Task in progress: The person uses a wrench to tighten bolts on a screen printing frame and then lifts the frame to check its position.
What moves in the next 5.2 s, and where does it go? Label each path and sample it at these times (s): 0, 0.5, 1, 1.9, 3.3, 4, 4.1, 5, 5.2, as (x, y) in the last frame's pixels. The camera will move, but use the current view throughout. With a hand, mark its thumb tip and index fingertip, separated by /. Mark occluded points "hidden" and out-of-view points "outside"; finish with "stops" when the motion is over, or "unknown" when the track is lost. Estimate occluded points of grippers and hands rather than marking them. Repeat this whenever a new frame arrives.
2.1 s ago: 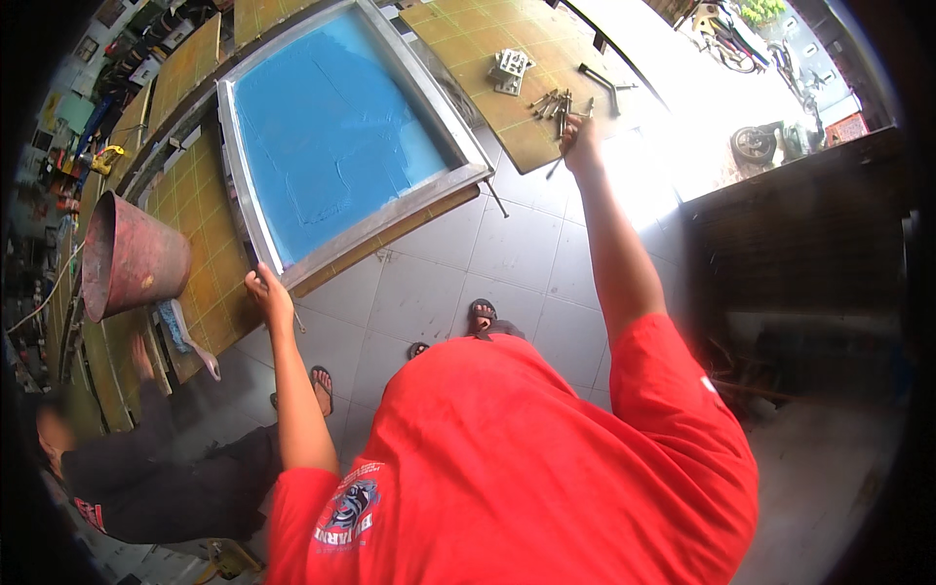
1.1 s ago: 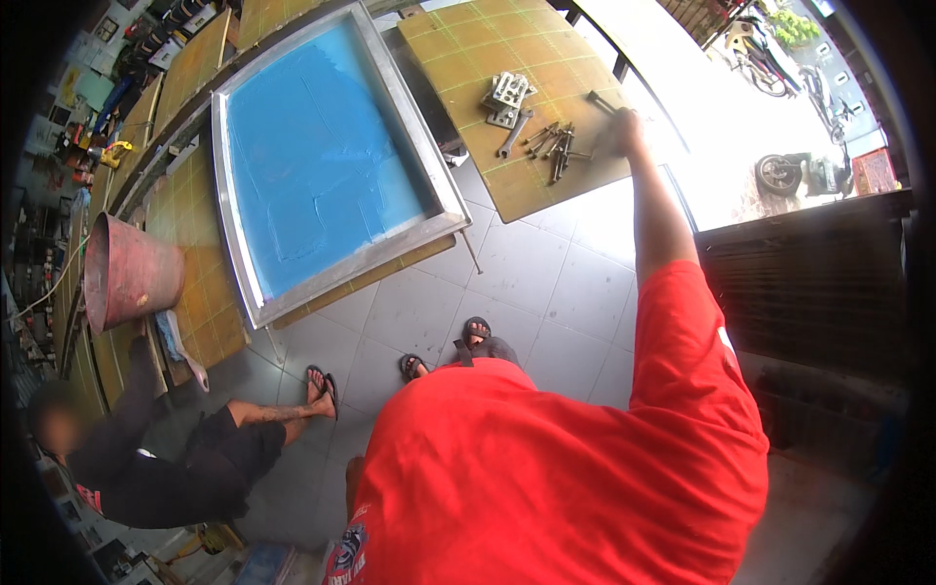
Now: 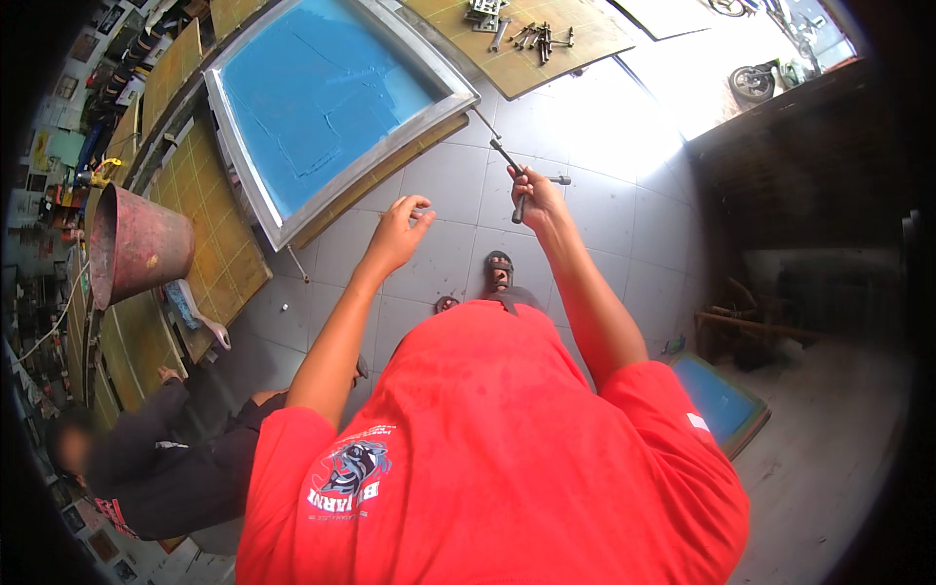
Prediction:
left hand: (431, 216)/(426, 207) (451, 228)/(447, 223) (505, 140)/(509, 149) (501, 140)/(506, 146) (508, 128)/(509, 135) (506, 128)/(504, 134) (505, 128)/(504, 134) (505, 143)/(514, 153) (503, 140)/(513, 149)
right hand: (526, 167)/(521, 168) (523, 164)/(519, 165) (527, 174)/(524, 163) (522, 233)/(507, 200) (536, 220)/(531, 184) (533, 235)/(512, 206) (539, 219)/(532, 188) (515, 219)/(503, 193) (518, 227)/(508, 205)

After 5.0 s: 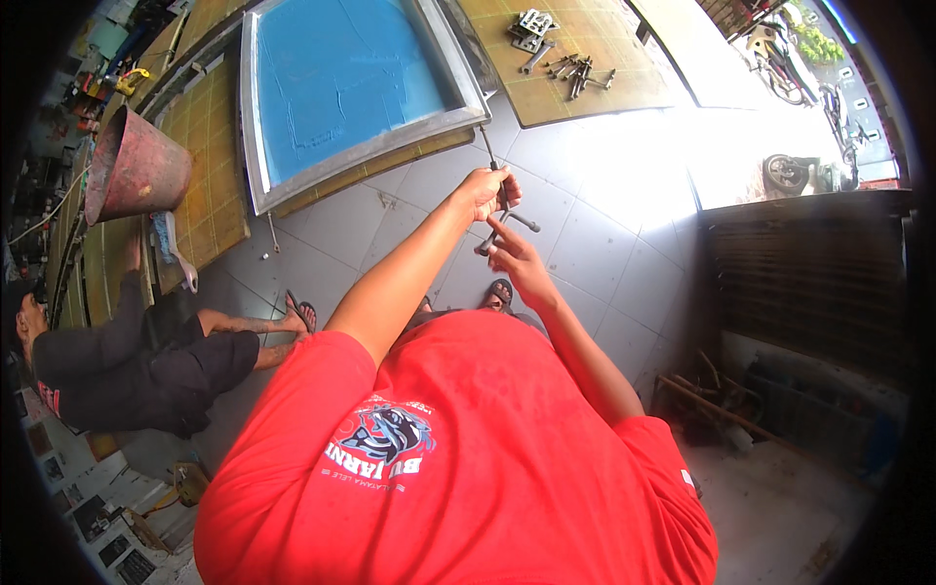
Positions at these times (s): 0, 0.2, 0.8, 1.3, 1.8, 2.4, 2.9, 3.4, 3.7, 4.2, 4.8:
Y-shaped socket wrench: (507, 214) (512, 210) (515, 208) (514, 211) (516, 209) (483, 227) (400, 304) (380, 365) (382, 370) (365, 354) (320, 293)
long metal bolt: (487, 143) (487, 143) (485, 141) (487, 142) (489, 144) (481, 147) (594, 86) (597, 66) (595, 56) hidden hidden
left hand: (508, 167)/(513, 180) (506, 163)/(513, 175) (505, 151)/(507, 162) (504, 148)/(507, 158) (506, 163)/(515, 172) (496, 179)/(502, 191) (406, 260)/(410, 270) (362, 325)/(373, 332) (353, 334)/(368, 338) (331, 322)/(347, 324) (304, 253)/(308, 264)
right hand: (490, 248)/(487, 218) (492, 256)/(490, 229) (518, 247)/(526, 211) (535, 226)/(529, 209) (501, 261)/(498, 221) (485, 154)/(479, 162) (591, 82)/(590, 86) (591, 74)/(585, 71) (605, 83)/(602, 73) (612, 84)/(611, 77) (357, 273)/(363, 265)

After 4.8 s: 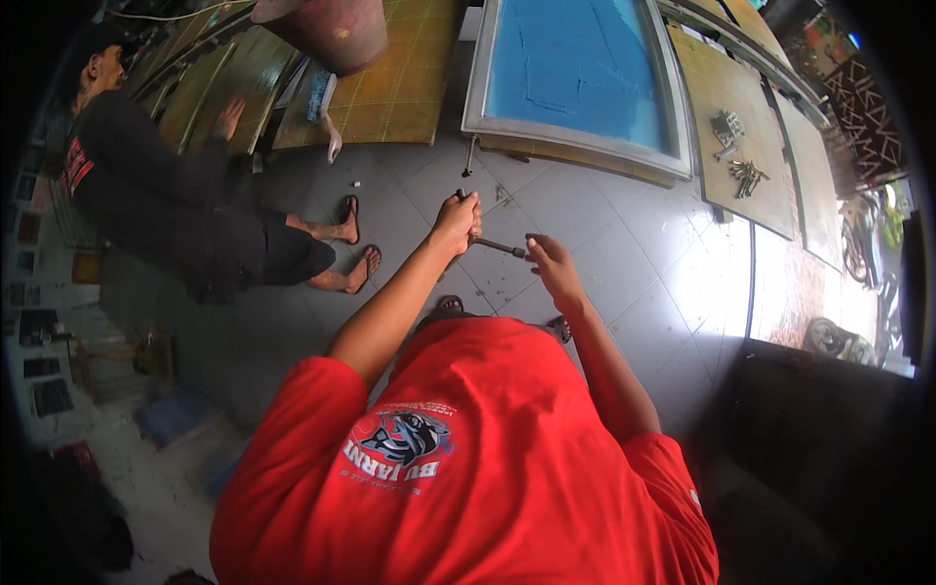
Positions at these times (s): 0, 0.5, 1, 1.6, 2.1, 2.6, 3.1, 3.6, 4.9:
Y-shaped socket wrench: (471, 238) (394, 278) (389, 266) (413, 232) (445, 191) stops
left hand: (476, 194)/(475, 206) (409, 237)/(409, 247) (406, 226)/(405, 237) (435, 189)/(435, 202) (487, 161)/(478, 170) (477, 164)/(467, 172) (484, 162)/(475, 168) stops
right hand: (532, 240)/(527, 236) (487, 167)/(469, 173) (479, 169)/(471, 173) (486, 171)/(474, 177) (482, 177)/(482, 179) (470, 181)/(475, 185) (480, 179)/(474, 189) (485, 179)/(468, 185) (481, 178)/(464, 181)

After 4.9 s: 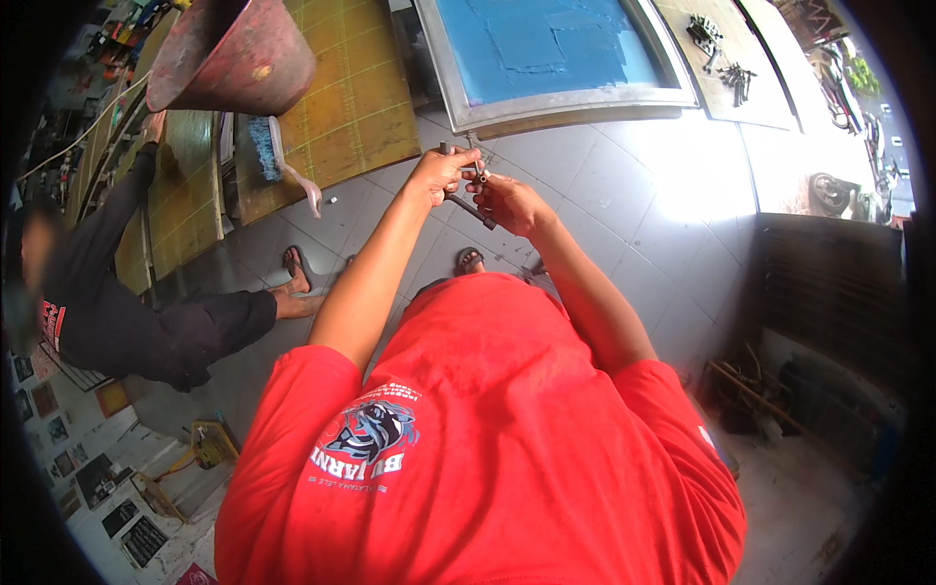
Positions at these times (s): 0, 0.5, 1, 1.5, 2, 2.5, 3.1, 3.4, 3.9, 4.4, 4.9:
right hand: (486, 169)/(469, 178) (490, 169)/(474, 185) (477, 162)/(475, 172) (482, 172)/(475, 188) (488, 174)/(480, 179) (499, 165)/(481, 183) (478, 178)/(484, 192) (491, 170)/(477, 190) stops

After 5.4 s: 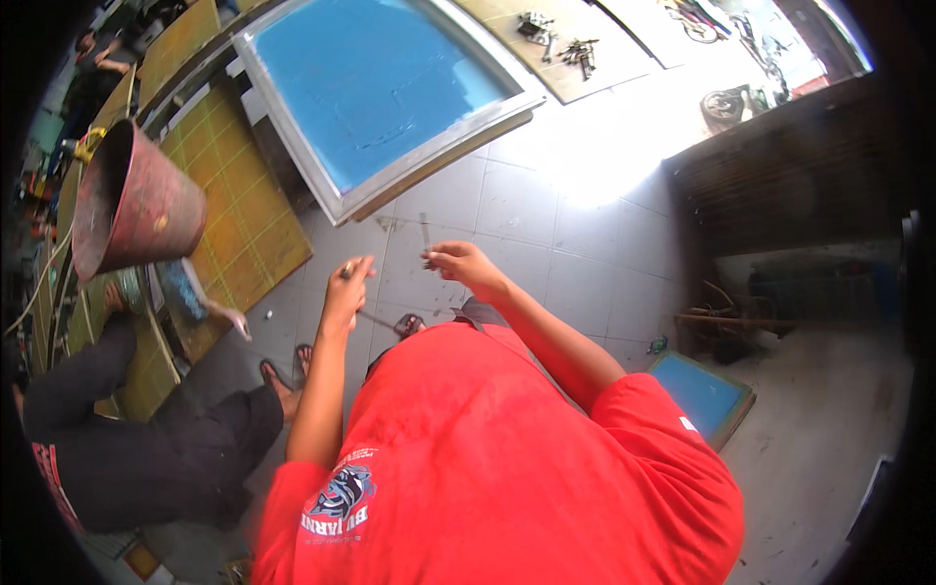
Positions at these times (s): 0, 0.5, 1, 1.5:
Y-shaped socket wrench: (355, 310) (393, 294) (524, 164) (610, 55)
long metal bolt with wing nut: (426, 238) (582, 74) hidden hidden
left hand: (367, 260)/(372, 261) (388, 247)/(396, 252) (504, 118)/(509, 124) (394, 122)/(370, 126)
right hand: (432, 253)/(425, 255) (572, 70)/(573, 75) (565, 155)/(554, 149) (623, 65)/(615, 74)

